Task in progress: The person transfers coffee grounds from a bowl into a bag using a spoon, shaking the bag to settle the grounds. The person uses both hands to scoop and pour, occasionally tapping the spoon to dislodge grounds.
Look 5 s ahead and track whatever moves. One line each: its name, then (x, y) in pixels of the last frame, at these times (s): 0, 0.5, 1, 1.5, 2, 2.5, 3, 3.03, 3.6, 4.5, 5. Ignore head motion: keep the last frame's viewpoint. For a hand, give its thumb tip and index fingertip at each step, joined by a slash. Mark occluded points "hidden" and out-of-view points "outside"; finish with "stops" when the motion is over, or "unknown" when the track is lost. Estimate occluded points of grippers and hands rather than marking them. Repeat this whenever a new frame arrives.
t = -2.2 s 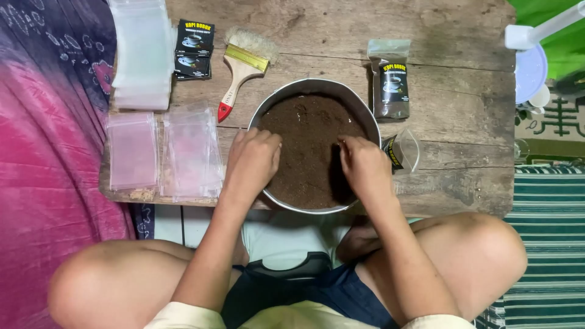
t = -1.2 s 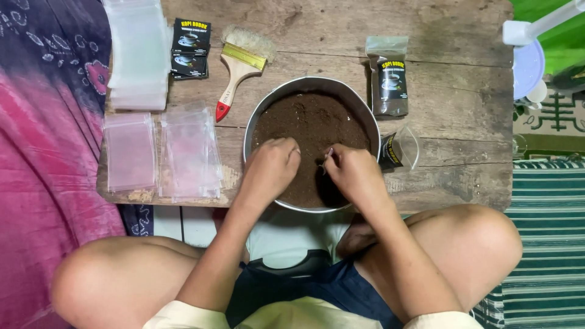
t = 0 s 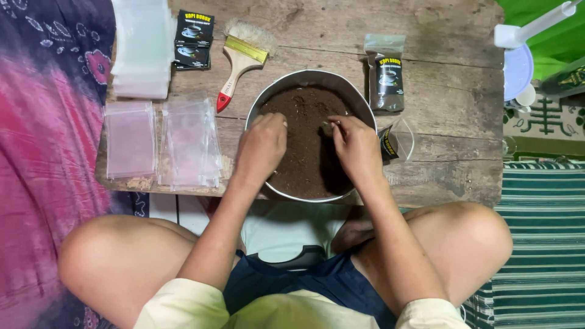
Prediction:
small metal spoon: (285, 124) (288, 105) (292, 116) (287, 137) (301, 144) (310, 141) (295, 111) (296, 113) (312, 140) (310, 150) (299, 130)
small metal spoon: (329, 126) (333, 110) (326, 124) (331, 148) (320, 154) (323, 137) (318, 133) (319, 131) (322, 136) (319, 143) (329, 129)
left hand: (281, 128)/(282, 131) (287, 105)/(286, 108) (291, 115)/(287, 122) (284, 140)/(286, 147) (299, 147)/(300, 154) (311, 142)/(316, 141) (297, 122)/(295, 123) (300, 124)/(298, 126) (310, 138)/(307, 143) (309, 150)/(305, 153) (296, 130)/(293, 132)
right hand: (335, 128)/(329, 122) (337, 117)/(329, 108) (329, 129)/(325, 122) (335, 152)/(334, 148) (323, 158)/(322, 155) (329, 144)/(326, 137) (322, 139)/(315, 130) (323, 137)/(317, 128) (325, 140)/(320, 133) (318, 148)/(323, 146) (330, 133)/(328, 128)

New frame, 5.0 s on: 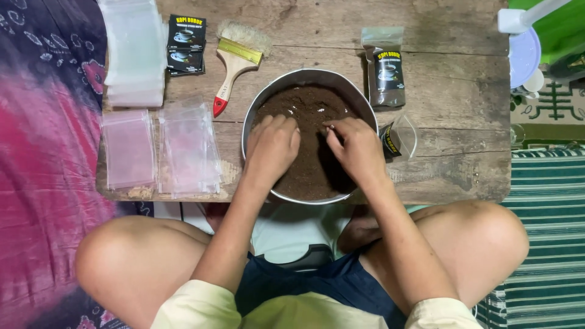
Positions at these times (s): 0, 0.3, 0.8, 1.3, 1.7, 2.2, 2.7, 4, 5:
small metal spoon: (297, 131) (305, 124) (303, 121) (284, 124) (286, 135) (280, 141) (296, 151) (300, 133) (301, 139)
small metal spoon: (327, 129) (322, 125) (316, 122) (321, 125) (325, 132) (336, 143) (325, 146) (312, 132) (321, 142)
left hand: (294, 131)/(292, 133) (303, 126)/(301, 128) (299, 121)/(300, 122) (280, 124)/(277, 131) (284, 137)/(282, 140) (278, 143)/(277, 144) (292, 148)/(298, 147) (294, 134)/(302, 135) (295, 136)/(304, 138)
right hand: (328, 133)/(327, 127) (326, 127)/(321, 122) (319, 126)/(315, 120) (324, 129)/(322, 124) (326, 139)/(323, 133) (338, 149)/(339, 144) (329, 149)/(324, 144) (318, 135)/(313, 131) (325, 148)/(319, 141)

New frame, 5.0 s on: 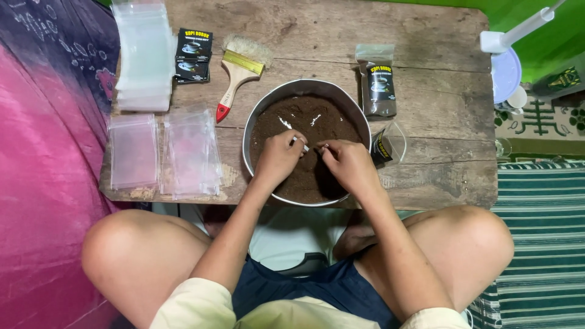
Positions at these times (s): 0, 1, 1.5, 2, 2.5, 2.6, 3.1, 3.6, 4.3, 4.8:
small metal spoon: (303, 145) (285, 130) (306, 121) (354, 116) (392, 131) (397, 129) (356, 107) (342, 108) (331, 112) (310, 118)
left hand: (297, 143)/(305, 145) (278, 125)/(285, 125) (296, 113)/(303, 115) (345, 106)/(352, 109) (390, 137)/(393, 137) (391, 132)/(396, 131) (346, 102)/(354, 103) (332, 105)/(342, 105) (320, 110)/(330, 109) (301, 117)/(311, 116)
right hand: (325, 153)/(319, 148) (325, 159)/(322, 130) (365, 162)/(384, 126) (366, 150)/(404, 106) (361, 145)/(388, 115) (363, 145)/(390, 112) (368, 149)/(399, 117) (370, 150)/(393, 118) (365, 148)/(386, 114) (372, 147)/(391, 115)

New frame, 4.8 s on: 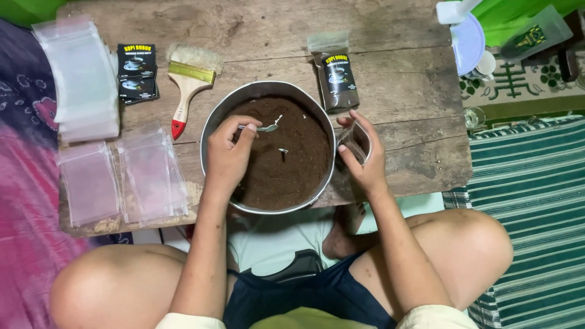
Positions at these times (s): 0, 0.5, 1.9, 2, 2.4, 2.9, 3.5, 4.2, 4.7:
small metal spoon: (261, 129) (250, 146) (248, 141) (248, 141) (247, 141) (252, 141) (250, 143) (274, 166) (275, 131)
small metal spoon: (282, 151) (282, 151) (282, 151) (282, 151) (282, 151) (282, 151) (282, 151) (282, 151) (294, 130)
open, partly filled coffee bag: (355, 143) (354, 139) (365, 134) (355, 135) (358, 134) (356, 138) (355, 139) (352, 145) (352, 145)
left hand: (251, 129)/(261, 127) (247, 143)/(251, 145) (238, 137)/(247, 136) (237, 136)/(247, 135) (236, 138)/(246, 137) (243, 137)/(251, 137) (242, 139)/(250, 139) (269, 161)/(275, 162) (273, 132)/(273, 134)
right hand: (336, 147)/(352, 111) (334, 151)/(358, 110) (350, 144)/(382, 97) (339, 151)/(374, 101) (342, 147)/(370, 101) (338, 152)/(370, 105) (337, 160)/(379, 102) (284, 152)/(278, 129) (296, 134)/(292, 127)

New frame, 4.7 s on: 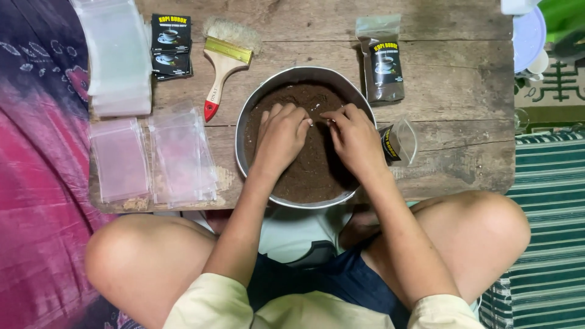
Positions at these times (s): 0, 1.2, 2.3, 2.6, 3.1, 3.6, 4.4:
small metal spoon: (309, 122) (296, 139) (286, 136) (279, 135) (275, 136) (276, 134) (335, 116)
small metal spoon: (327, 122) (318, 137) (307, 137) (315, 138) (318, 138) (319, 144) (319, 144)
left hand: (307, 123)/(306, 124) (291, 131)/(298, 135) (274, 126)/(284, 130) (265, 125)/(277, 127) (265, 128)/(274, 129) (268, 128)/(274, 128) (325, 108)/(331, 108)
right hand: (330, 126)/(326, 118) (315, 141)/(312, 133) (306, 143)/(303, 136) (319, 145)/(315, 140) (318, 147)/(315, 140) (311, 163)/(322, 110) (382, 154)/(433, 92)

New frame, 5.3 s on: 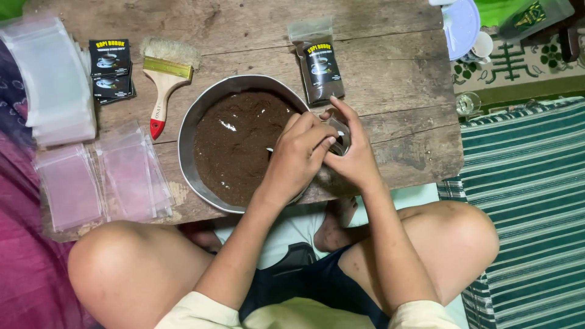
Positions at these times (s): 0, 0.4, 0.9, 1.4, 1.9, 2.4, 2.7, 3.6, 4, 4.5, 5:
small metal spoon: (336, 136) (257, 114) (243, 160) (248, 157) (227, 117) (239, 128) (228, 149) (243, 143) (231, 118) (238, 146) (242, 153)
small metal spoon: (270, 150) (270, 150) (270, 146) (270, 142) (263, 125) (263, 128) (272, 140) (265, 139) (258, 117) (273, 139) (267, 146)
open, partly filled coffee bag: (337, 137) (327, 143) stops
left hand: (336, 138)/(340, 136) (248, 112)/(256, 111) (241, 164)/(246, 161) (243, 153)/(249, 153) (227, 119)/(233, 112) (237, 129)/(243, 130) (225, 150)/(229, 157) (238, 138)/(247, 136) (231, 121)/(236, 118) (234, 149)/(236, 152) (237, 155)/(240, 162)
right hand: (312, 149)/(334, 98) (340, 140)/(341, 89) (244, 165)/(242, 127) (266, 142)/(269, 140) (258, 125)/(255, 117) (261, 130)/(258, 125) (268, 141)/(272, 141) (265, 140)/(271, 139) (258, 120)/(255, 116) (272, 143)/(277, 143) (264, 153)/(270, 154)

